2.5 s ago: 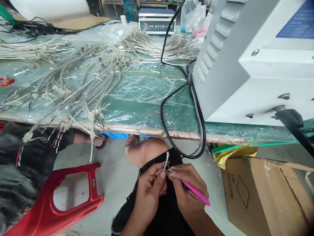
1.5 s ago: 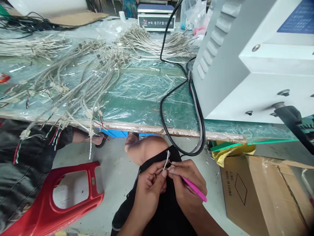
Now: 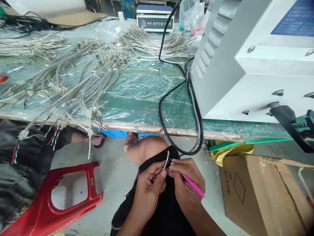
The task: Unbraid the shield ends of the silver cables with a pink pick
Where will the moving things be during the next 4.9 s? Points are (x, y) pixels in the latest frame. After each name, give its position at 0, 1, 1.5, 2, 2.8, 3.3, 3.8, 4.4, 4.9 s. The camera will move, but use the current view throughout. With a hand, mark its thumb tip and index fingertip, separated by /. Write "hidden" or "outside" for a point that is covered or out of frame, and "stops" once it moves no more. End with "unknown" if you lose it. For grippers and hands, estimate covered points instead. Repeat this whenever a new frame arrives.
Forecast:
pink pick: (191, 183) (200, 190) (193, 181) (196, 193) (192, 190) (200, 172) (194, 194) stops
left hand: (169, 170)/(171, 163) (167, 173)/(170, 163) (167, 174)/(172, 167) (170, 174)/(174, 166) (170, 173)/(174, 166) (168, 174)/(173, 170) (169, 173)/(174, 167) stops
right hand: (175, 168)/(170, 169) (180, 172)/(177, 177) (178, 166)/(173, 169) (177, 175)/(173, 179) (175, 172)/(169, 175) (185, 161)/(182, 162) (176, 177)/(171, 182) (176, 174)/(172, 180) (175, 175)/(170, 180)

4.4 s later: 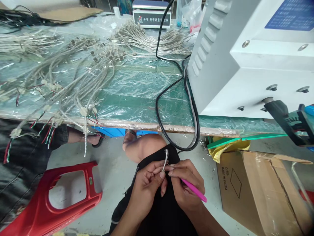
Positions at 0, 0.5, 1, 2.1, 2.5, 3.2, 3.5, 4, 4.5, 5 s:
pink pick: (190, 187) (190, 189) (190, 173) (190, 190) (189, 187) (196, 180) (192, 189) (191, 190) (189, 179) (190, 168)
right hand: (174, 171)/(169, 176) (172, 171)/(167, 176) (176, 161)/(171, 161) (173, 173)/(168, 178) (173, 169)/(167, 174) (179, 164)/(175, 166) (175, 174)/(170, 179) (173, 174)/(168, 178) (174, 166)/(167, 169) (176, 158)/(173, 157)

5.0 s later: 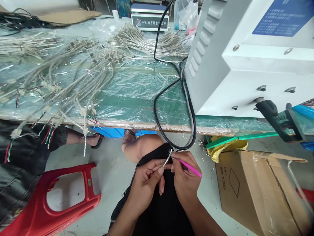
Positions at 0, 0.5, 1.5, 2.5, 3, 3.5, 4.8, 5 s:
pink pick: (187, 166) (189, 176) (193, 183) (201, 179) (204, 186) (199, 182) (200, 169) (202, 172)
silver braided cable: (164, 165) (168, 163) (164, 175) (170, 169) (170, 170) (174, 176) (170, 168) (167, 168)
left hand: (165, 167)/(171, 163) (170, 165)/(172, 164) (157, 170)/(169, 170) (169, 170)/(174, 169) (169, 172)/(174, 169) (173, 178)/(181, 175) (168, 171)/(174, 164) (166, 170)/(171, 162)
right hand: (174, 157)/(171, 156) (175, 164)/(171, 163) (180, 169)/(170, 156) (178, 171)/(179, 156) (181, 173)/(180, 161) (180, 172)/(182, 177) (180, 158)/(176, 155) (177, 159)/(174, 156)

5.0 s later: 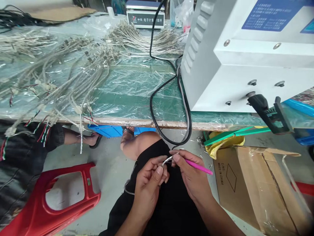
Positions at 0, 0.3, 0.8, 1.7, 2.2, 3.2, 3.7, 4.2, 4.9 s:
pink pick: (196, 166) (191, 177) (194, 172) (193, 182) (190, 177) (195, 183) (182, 211) (200, 199) (200, 181)
left hand: (162, 165)/(167, 158) (159, 162)/(165, 157) (158, 162)/(160, 159) (164, 165)/(160, 166) (165, 170)/(165, 166) (167, 170)/(163, 169) (161, 171)/(163, 176) (157, 163)/(160, 165) (162, 169)/(161, 168)
right hand: (173, 155)/(170, 152) (169, 161)/(167, 163) (176, 160)/(178, 169) (173, 165)/(171, 167) (177, 157)/(175, 160) (168, 170)/(162, 166) (168, 177)/(160, 174) (178, 174)/(169, 164) (166, 166)/(163, 173)

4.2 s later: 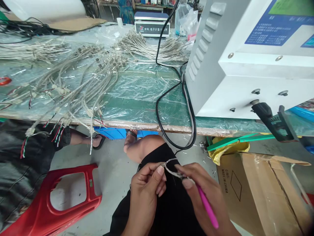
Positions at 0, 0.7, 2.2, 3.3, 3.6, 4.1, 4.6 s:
pink pick: (206, 203) (205, 185) (181, 193) (202, 193) (207, 199) (205, 208) (198, 203)
silver braided cable: (164, 165) (167, 169) (165, 167) (166, 167) (168, 168) (170, 175) (168, 175)
left hand: (163, 165)/(166, 168) (167, 172)/(166, 171) (166, 171)/(164, 169) (166, 171)/(167, 170) (167, 174)/(169, 173) (167, 179)/(169, 180) (170, 176)/(168, 178)
right hand: (183, 177)/(175, 168) (172, 169)/(169, 176) (173, 166)/(170, 166) (182, 173)/(181, 179) (184, 178)/(183, 185) (183, 177)/(181, 174) (180, 171)/(176, 174)

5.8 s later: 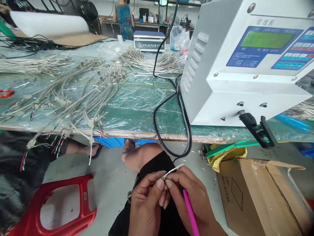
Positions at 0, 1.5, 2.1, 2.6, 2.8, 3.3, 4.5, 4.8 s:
pink pick: (190, 210) (191, 201) (220, 202) (193, 214) (198, 202) (195, 206) (199, 173) (201, 180)
silver braided cable: (164, 177) (125, 160) (154, 168) (160, 172) (159, 173) (156, 172) (156, 166) (161, 167)
left hand: (164, 179)/(165, 174) (133, 161)/(131, 175) (156, 167)/(156, 176) (163, 171)/(162, 178) (159, 172)/(160, 175) (154, 171)/(156, 176) (156, 169)/(156, 169) (162, 170)/(162, 167)
right hand: (170, 179)/(166, 186) (166, 203)/(167, 212) (199, 176)/(193, 171) (171, 183)/(165, 183) (165, 184)/(162, 201) (162, 189)/(164, 201) (186, 172)/(180, 164) (205, 173)/(188, 168)

